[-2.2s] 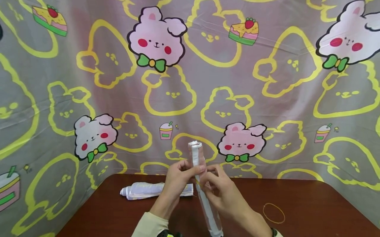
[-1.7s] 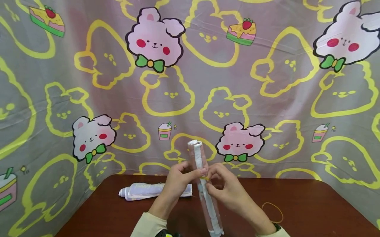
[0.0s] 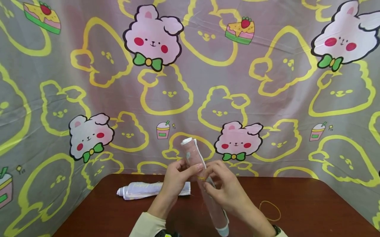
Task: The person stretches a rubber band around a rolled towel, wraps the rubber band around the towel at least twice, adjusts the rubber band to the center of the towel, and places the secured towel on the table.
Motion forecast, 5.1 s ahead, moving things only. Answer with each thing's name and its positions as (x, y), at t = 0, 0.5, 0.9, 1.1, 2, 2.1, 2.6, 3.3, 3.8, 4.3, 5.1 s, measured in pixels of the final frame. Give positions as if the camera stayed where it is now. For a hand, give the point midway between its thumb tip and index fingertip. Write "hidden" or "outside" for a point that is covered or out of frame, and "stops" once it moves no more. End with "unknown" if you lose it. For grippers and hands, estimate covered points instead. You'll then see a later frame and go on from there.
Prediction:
rolled pink floral towel: (205, 186) (203, 190) (201, 189) (204, 188) (201, 186) (202, 186) (204, 187) (202, 188) (205, 187) (204, 187) (201, 179)
left hand: (200, 166) (201, 169) (199, 166) (199, 165) (198, 165) (197, 164) (199, 165) (196, 164) (199, 166) (198, 166) (192, 158)
right hand: (204, 182) (205, 183) (200, 187) (203, 186) (199, 187) (200, 188) (208, 183) (199, 188) (205, 181) (200, 189) (203, 173)

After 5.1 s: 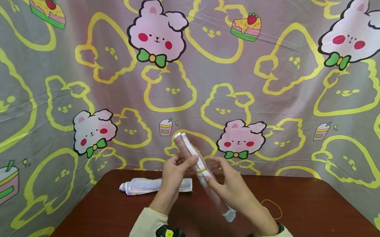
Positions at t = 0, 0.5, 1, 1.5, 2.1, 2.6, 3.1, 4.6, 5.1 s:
rolled pink floral towel: (204, 176) (200, 167) (207, 163) (216, 161) (230, 161) (236, 170) (237, 181) (239, 185) (239, 185)
yellow rubber band: (201, 171) (199, 166) (210, 164) (218, 162) (232, 162) (239, 171) (239, 181) (239, 185) (239, 185)
left hand: (195, 156) (182, 150) (180, 152) (190, 159) (206, 164) (215, 171) (214, 179) (175, 186) (176, 185)
right hand: (206, 171) (214, 176) (226, 170) (237, 164) (251, 164) (257, 171) (256, 183) unknown

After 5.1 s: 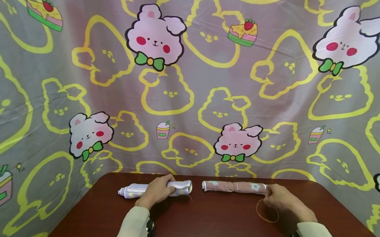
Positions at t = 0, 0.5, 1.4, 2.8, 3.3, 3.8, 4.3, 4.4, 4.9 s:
rolled purple striped towel: (156, 190) (162, 189) (193, 204) (188, 199) stops
yellow rubber band: hidden (250, 187) (226, 179) (210, 183) (209, 181) stops
left hand: (173, 188) (185, 182) (215, 195) (202, 183) (202, 180) (204, 181) stops

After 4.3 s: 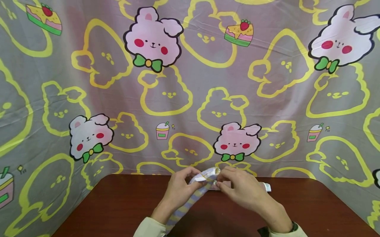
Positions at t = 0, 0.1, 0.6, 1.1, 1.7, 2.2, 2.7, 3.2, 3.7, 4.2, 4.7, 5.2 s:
yellow rubber band: (210, 178) (210, 177) (210, 177) (210, 176) (209, 175) (206, 174) (202, 174) (204, 173) (206, 173) (206, 173) (205, 174) (202, 171)
left hand: (204, 181) (204, 180) (204, 180) (204, 178) (202, 176) (199, 173) (197, 169) (199, 169) (201, 170) (203, 171) (203, 172) (197, 167)
right hand: (217, 186) (218, 185) (217, 184) (216, 181) (216, 178) (215, 185) (208, 188) (208, 182) stops

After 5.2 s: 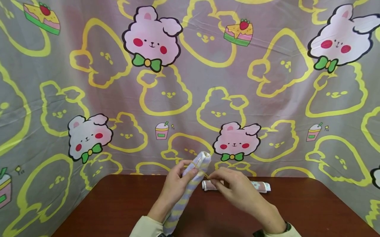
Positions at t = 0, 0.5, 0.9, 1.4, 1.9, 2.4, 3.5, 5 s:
rolled purple striped towel: (185, 194) (183, 190) (184, 189) (180, 188) (180, 189) (177, 188) (184, 187) (182, 193)
yellow rubber band: (201, 171) (204, 170) (206, 172) (203, 182) (197, 187) (201, 177) (205, 167) (211, 184)
left hand: (197, 167) (195, 165) (194, 164) (191, 163) (190, 166) (185, 162) (195, 162) (208, 187)
right hand: (210, 182) (213, 180) (220, 184) (209, 207) (193, 205) (201, 174) (208, 170) (206, 183)

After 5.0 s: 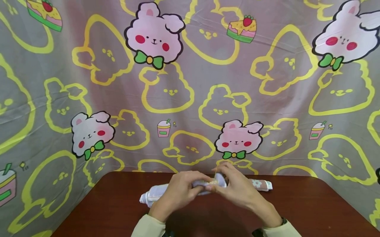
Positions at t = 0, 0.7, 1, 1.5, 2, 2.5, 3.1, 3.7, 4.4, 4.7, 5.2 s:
rolled purple striped towel: (183, 191) (192, 189) (189, 186) (185, 189) (190, 189) (187, 186) (186, 185) (185, 189) (183, 187) (184, 186) (189, 188)
yellow rubber band: (213, 182) (210, 182) (204, 170) (201, 169) (206, 173) (206, 170) (204, 173) (203, 184) (202, 173) (205, 170) (207, 170)
left hand: (210, 185) (210, 183) (199, 166) (196, 163) (201, 166) (200, 163) (195, 161) (195, 162) (192, 160) (192, 158) (200, 164)
right hand: (208, 181) (213, 179) (213, 178) (207, 182) (217, 181) (222, 187) (214, 192) (204, 213) (205, 169) (206, 169) (207, 172)

